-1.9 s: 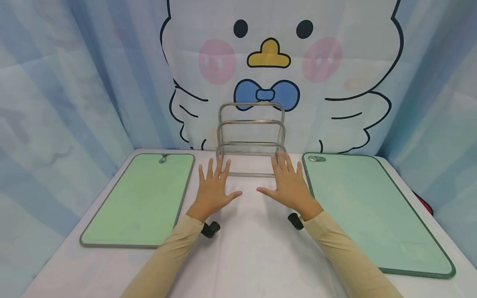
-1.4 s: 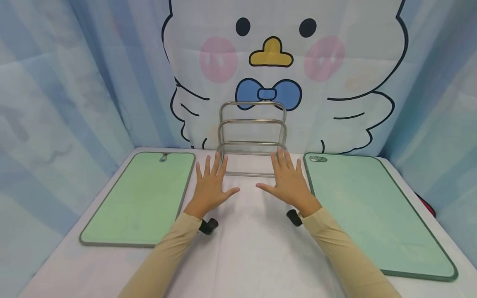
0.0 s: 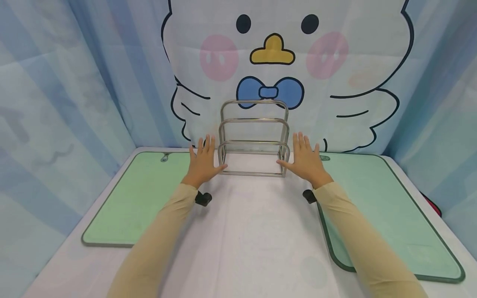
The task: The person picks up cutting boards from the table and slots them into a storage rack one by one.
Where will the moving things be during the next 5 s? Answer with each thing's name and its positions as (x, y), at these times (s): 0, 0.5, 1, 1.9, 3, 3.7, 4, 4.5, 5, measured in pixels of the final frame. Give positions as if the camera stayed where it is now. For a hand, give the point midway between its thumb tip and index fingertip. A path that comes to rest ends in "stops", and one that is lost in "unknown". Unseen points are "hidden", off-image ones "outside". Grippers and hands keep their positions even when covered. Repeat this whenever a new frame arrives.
metal wire storage rack: (253, 139) (253, 139) (253, 139) (255, 142) (255, 146) (255, 150) stops
left hand: (223, 150) (223, 145) (224, 144) (224, 148) (226, 154) (225, 158) (226, 160) stops

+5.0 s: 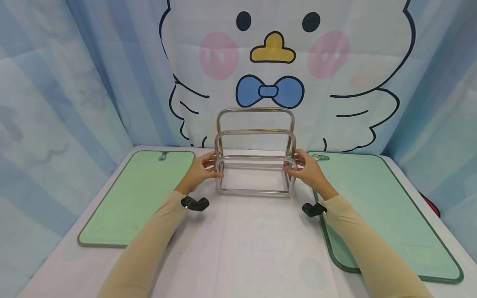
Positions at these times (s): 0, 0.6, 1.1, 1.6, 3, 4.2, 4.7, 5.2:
left hand: (225, 163) (223, 167) (222, 169) (223, 171) (213, 156) (170, 152) (154, 159) (135, 171)
right hand: (286, 161) (285, 165) (285, 167) (286, 170) (296, 150) (222, 149) (186, 169) (178, 178)

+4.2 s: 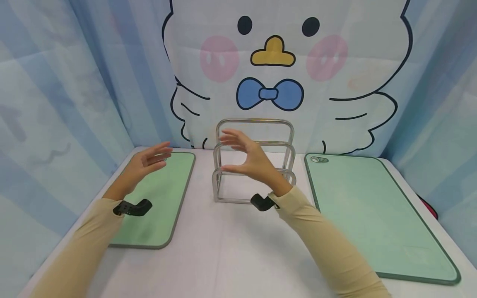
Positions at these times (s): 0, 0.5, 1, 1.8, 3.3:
left hand: (171, 153) (155, 160) (136, 171) (118, 183) (125, 188)
right hand: (223, 150) (186, 170) (179, 179) (186, 180) (184, 187)

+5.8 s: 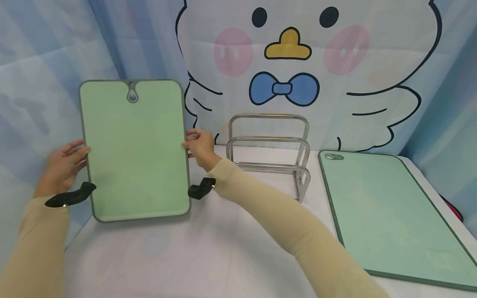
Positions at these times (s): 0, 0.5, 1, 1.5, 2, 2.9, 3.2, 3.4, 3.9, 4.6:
small light green cutting board: (137, 151) (130, 132) (139, 119) (161, 116) (180, 112) (201, 112) (201, 112) (200, 113) (211, 112) (227, 112)
left hand: (92, 145) (83, 134) (93, 127) (117, 121) (137, 116) (159, 116) (160, 117) (160, 118) (169, 116) (184, 114)
right hand: (185, 139) (185, 123) (196, 115) (216, 115) (232, 112) (250, 109) (250, 108) (249, 108) (259, 108) (273, 107)

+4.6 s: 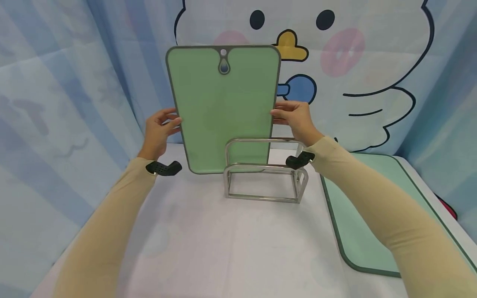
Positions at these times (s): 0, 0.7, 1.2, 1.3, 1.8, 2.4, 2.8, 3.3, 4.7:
small light green cutting board: (226, 113) (241, 114) (253, 113) (254, 113) (262, 112) (268, 112) stops
left hand: (183, 115) (198, 114) (210, 113) (211, 113) (218, 113) (224, 112) stops
right hand: (271, 108) (287, 109) (299, 109) (300, 108) (307, 108) (313, 108) stops

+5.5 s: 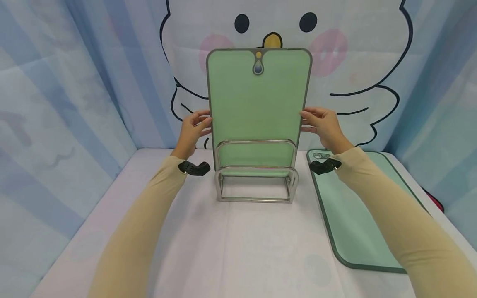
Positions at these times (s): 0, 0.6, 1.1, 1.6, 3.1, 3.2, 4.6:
left hand: (214, 115) (209, 120) (236, 144) (270, 166) (322, 189) stops
right hand: (300, 112) (314, 117) (318, 138) (331, 154) (383, 167) (387, 168) (404, 180)

